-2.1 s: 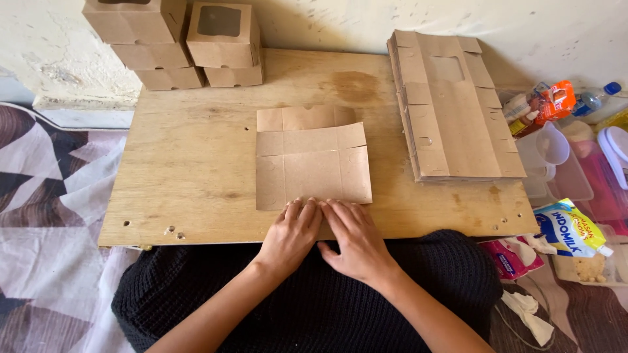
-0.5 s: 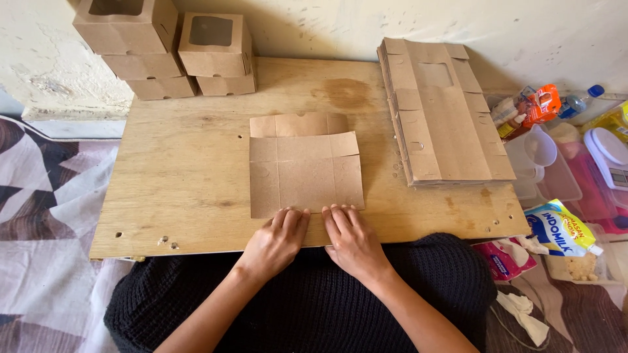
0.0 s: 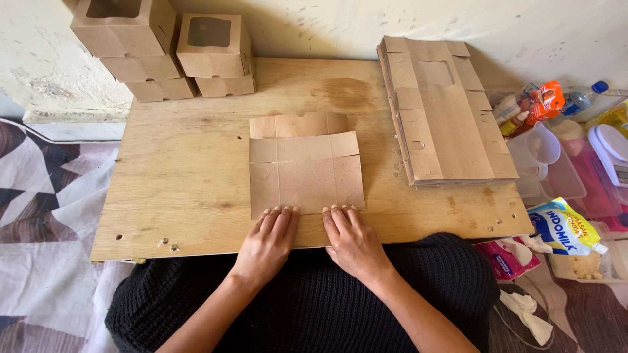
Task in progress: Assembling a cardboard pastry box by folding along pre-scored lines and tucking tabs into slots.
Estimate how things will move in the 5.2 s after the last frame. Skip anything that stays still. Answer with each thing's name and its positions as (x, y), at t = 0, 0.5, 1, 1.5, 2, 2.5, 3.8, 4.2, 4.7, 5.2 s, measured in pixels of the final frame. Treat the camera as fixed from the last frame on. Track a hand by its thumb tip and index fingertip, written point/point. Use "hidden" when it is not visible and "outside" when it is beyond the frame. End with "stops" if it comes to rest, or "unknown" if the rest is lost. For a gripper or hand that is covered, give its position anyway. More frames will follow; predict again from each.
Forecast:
flat brown cardboard box blank with window: (306, 167) (307, 166) (305, 167) (304, 166) (305, 167) (306, 166) (307, 166) (306, 167) (296, 205) (277, 240)
left hand: (287, 224)/(295, 209) (291, 221)/(295, 206) (287, 222)/(294, 209) (288, 226)/(302, 214) (289, 227)/(302, 216) (287, 225)/(304, 212) (297, 247)/(296, 217) (264, 219)/(242, 182) (258, 233)/(253, 234) (193, 225)/(209, 231)
right hand: (331, 235)/(326, 211) (334, 237)/(315, 214) (331, 238)/(319, 215) (332, 241)/(319, 216) (334, 238)/(322, 211) (335, 237)/(321, 217) (321, 245)/(328, 208) (344, 219)/(378, 178) (345, 227)/(355, 185) (342, 228)/(363, 187)

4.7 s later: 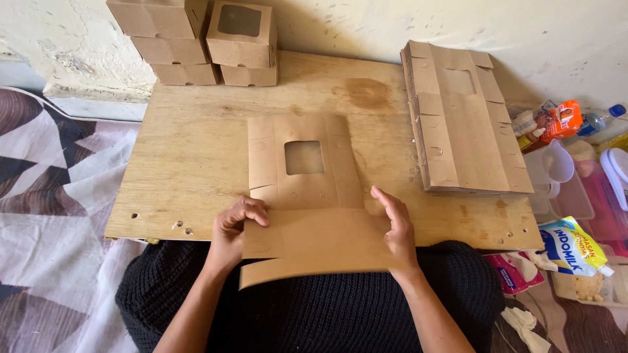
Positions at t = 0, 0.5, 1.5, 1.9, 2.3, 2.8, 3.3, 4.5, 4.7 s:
flat brown cardboard box blank with window: (312, 201) (290, 235) (315, 178) (378, 149) (343, 190) (324, 201) (326, 202) (329, 188) (329, 184)
left hand: (272, 226)/(267, 226) (210, 212)/(224, 219) (297, 226)/(303, 215) (269, 213)/(268, 187) (265, 214)/(248, 182) (279, 229)/(298, 221) (280, 234)/(301, 219) (337, 263)/(349, 239) (316, 218)/(347, 214)
right hand: (358, 227)/(372, 187) (354, 229)/(379, 189) (348, 191)/(350, 177) (396, 187)/(403, 189) (387, 223)/(395, 210) (370, 222)/(355, 219) (366, 235)/(344, 228) (373, 198)/(378, 201) (376, 189)/(382, 194)

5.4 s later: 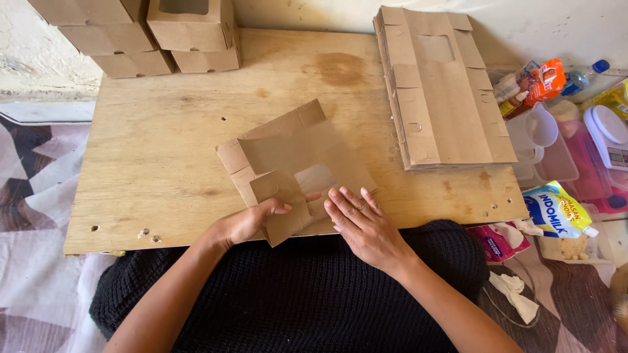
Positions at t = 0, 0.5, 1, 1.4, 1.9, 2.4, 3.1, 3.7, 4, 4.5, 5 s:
flat brown cardboard box blank with window: (296, 172) (294, 172) (292, 168) (297, 166) (306, 161) (305, 161) (305, 162) (306, 161) (304, 161) stops
left hand: (286, 207)/(314, 196) (284, 215)/(285, 215) (308, 256)/(312, 227) (306, 248)/(308, 218) (304, 234)/(307, 209) (305, 222)/(309, 213) (298, 224)/(304, 217) (287, 228)/(297, 211) (287, 228)/(295, 214) (286, 225)/(297, 214) (284, 224)/(297, 215)
right hand: (334, 222)/(323, 202) (333, 224)/(321, 208) (315, 238)/(319, 206) (326, 230)/(318, 209) (330, 223)/(319, 205) (326, 219)/(320, 210) (334, 224)/(328, 213) (339, 228)/(327, 206) (337, 230)/(334, 199) (341, 228)/(333, 199) (342, 219)/(340, 197)

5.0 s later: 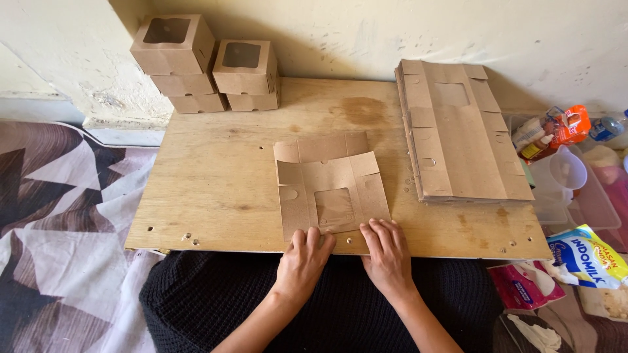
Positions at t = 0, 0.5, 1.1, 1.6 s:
right hand: (365, 245)/(363, 222) (369, 246)/(348, 228) (359, 249)/(342, 228) (359, 250)/(343, 225)

